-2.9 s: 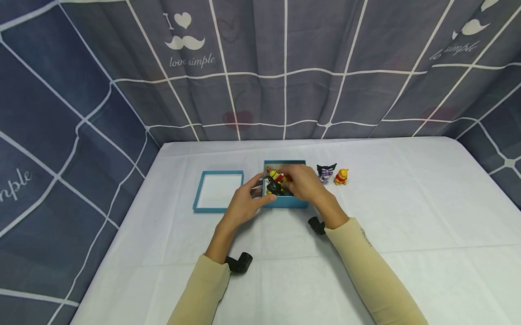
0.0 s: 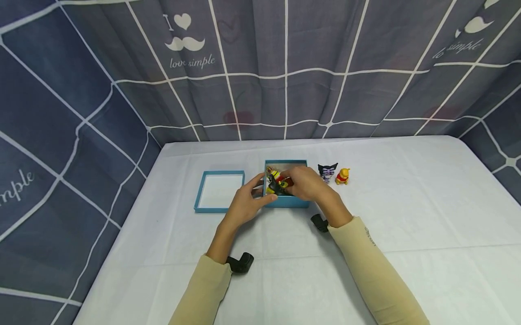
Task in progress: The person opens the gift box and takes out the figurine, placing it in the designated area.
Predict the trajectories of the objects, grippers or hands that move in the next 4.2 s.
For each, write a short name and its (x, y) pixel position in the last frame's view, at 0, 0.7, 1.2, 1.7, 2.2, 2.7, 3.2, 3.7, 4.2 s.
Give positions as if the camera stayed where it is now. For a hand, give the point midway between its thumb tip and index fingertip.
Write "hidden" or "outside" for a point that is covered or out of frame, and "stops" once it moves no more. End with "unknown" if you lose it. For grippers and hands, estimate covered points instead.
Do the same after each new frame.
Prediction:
right hand: (281, 184) (279, 177) stops

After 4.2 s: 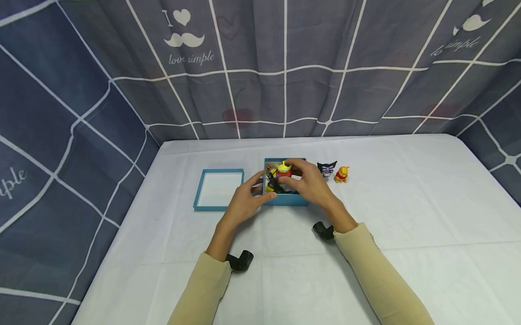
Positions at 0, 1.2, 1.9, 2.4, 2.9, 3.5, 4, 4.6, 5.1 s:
yellow-headed figurine in red outfit: (284, 172) (288, 169) (304, 171) (329, 165) (351, 169) (367, 168) (364, 171) stops
right hand: (279, 172) (283, 170) (300, 174) (326, 167) (349, 172) (366, 168) (364, 170) stops

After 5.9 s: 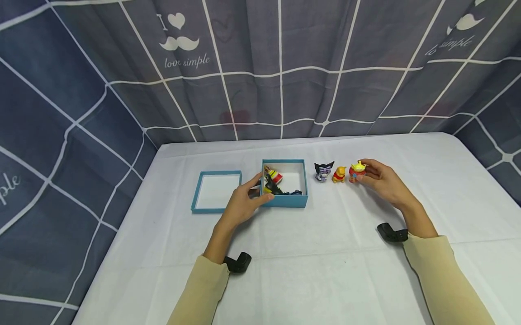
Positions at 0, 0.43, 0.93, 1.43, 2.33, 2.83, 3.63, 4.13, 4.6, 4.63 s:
right hand: (358, 169) (358, 168) (365, 162) (367, 155) (316, 186) (296, 187) (271, 186) (268, 190) stops

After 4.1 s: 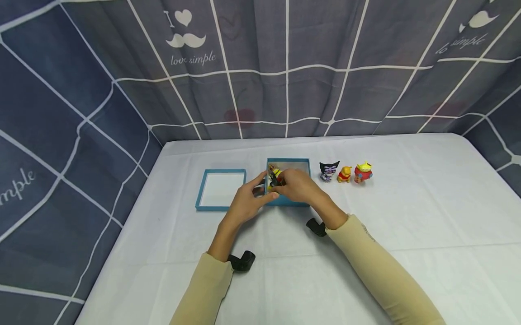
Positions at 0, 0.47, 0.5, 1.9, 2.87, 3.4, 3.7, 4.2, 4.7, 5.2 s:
black figurine with blue and yellow accents: (274, 181) (275, 181) (275, 181) (278, 180) (279, 177) (280, 175) stops
right hand: (273, 189) (274, 192) (274, 192) (272, 185) (270, 180) stops

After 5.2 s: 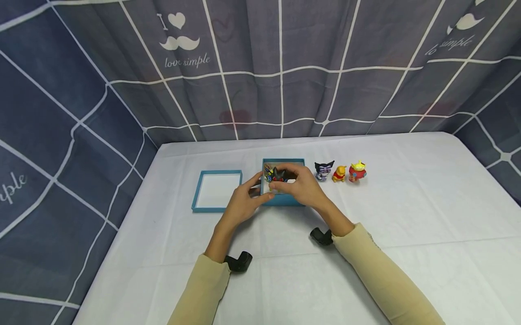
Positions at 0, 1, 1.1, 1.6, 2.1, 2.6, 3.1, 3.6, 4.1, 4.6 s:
black figurine with blue and yellow accents: (278, 176) (293, 177) (297, 178) (312, 186) (327, 189) stops
right hand: (269, 179) (285, 179) (289, 180) (306, 190) (321, 193) stops

